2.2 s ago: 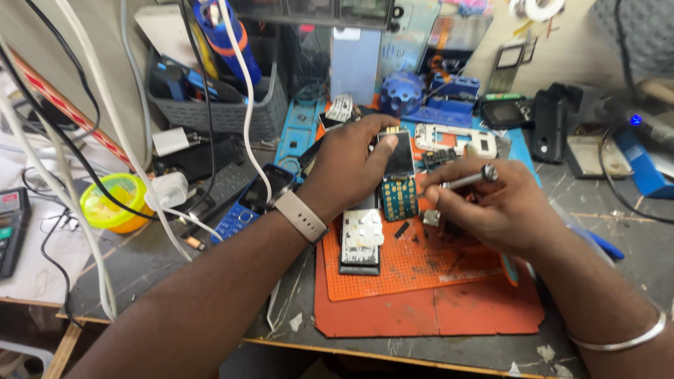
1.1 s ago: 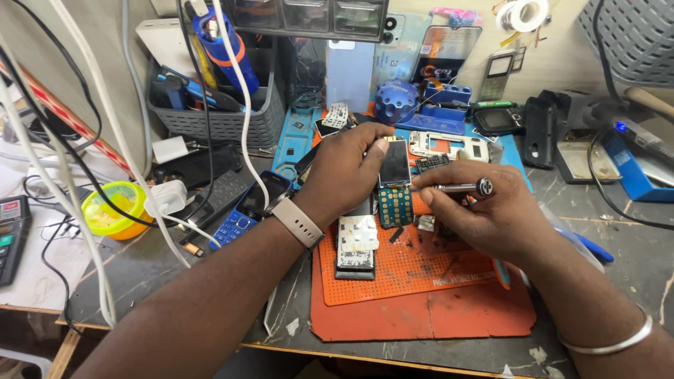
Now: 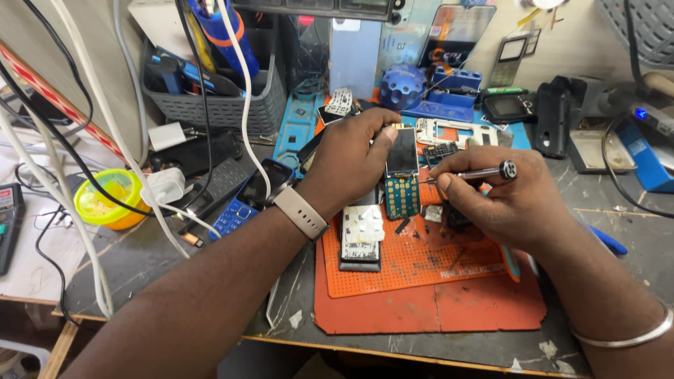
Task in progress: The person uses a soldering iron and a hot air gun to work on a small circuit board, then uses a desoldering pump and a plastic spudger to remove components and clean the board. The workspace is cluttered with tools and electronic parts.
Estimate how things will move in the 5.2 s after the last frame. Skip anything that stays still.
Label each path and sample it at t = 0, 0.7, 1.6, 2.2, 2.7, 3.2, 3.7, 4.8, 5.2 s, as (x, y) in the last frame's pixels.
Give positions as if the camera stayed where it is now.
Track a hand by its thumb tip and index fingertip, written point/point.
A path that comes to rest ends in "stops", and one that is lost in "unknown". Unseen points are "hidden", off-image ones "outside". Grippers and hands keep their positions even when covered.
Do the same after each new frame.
orange and blue toothbrush: (510, 261) (510, 261) (510, 261) (476, 166) (457, 183) (461, 185) (452, 199) (481, 191) (466, 183)
right hand: (445, 184)/(439, 180) (440, 195)/(428, 181) (485, 172)/(502, 171) (467, 177)/(460, 153) (459, 203)/(426, 182) (459, 204)/(432, 184) (461, 206)/(431, 189) (455, 224)/(457, 187) (452, 180)/(463, 183)

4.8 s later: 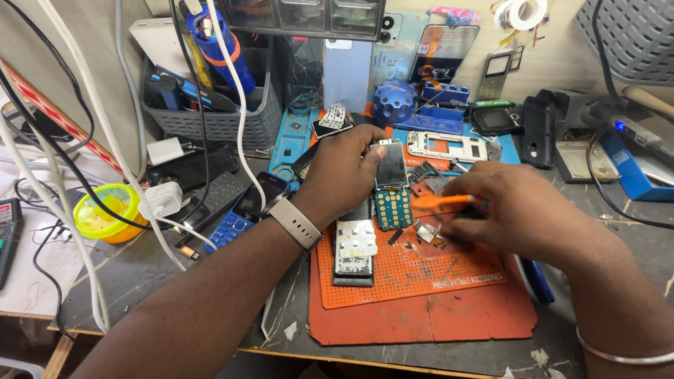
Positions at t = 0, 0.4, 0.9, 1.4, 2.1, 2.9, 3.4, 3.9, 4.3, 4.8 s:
orange and blue toothbrush: (474, 198) (460, 190) (466, 209) (470, 219) (474, 196) (475, 197) (463, 206) (448, 211) (465, 199) (443, 190)
black plastic phone frame: (434, 183) (418, 170) stops
right hand: (450, 230)/(450, 193) (445, 187)/(456, 190) (429, 204)/(438, 197) (450, 235)/(448, 217) (438, 216)/(420, 193) (428, 223)/(420, 210) (424, 229)/(423, 219) (408, 235)/(409, 219) (416, 226)/(415, 210) (410, 224)/(399, 214)

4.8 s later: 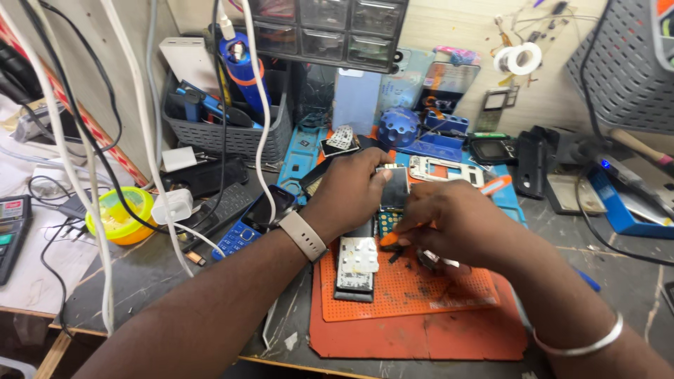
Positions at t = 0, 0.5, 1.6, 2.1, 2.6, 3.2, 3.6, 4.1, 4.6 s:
orange and blue toothbrush: (444, 213) (457, 209) (469, 211) (474, 238) (463, 229) (448, 217) (452, 214) (456, 212) (445, 220)
left hand: (388, 171)/(389, 158) (387, 173)/(387, 163) (390, 174)/(390, 166) (427, 188)/(432, 173) unknown
right hand: (413, 243)/(403, 232) (413, 239)/(409, 227) (420, 228)/(422, 216) (422, 227)/(427, 216) unknown

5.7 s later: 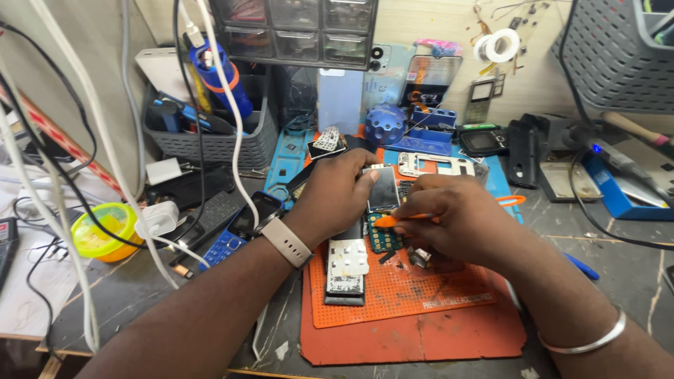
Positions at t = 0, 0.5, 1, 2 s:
right hand: (403, 231)/(400, 220) (399, 238)/(396, 224) (399, 241)/(397, 223) (394, 243)/(390, 227)

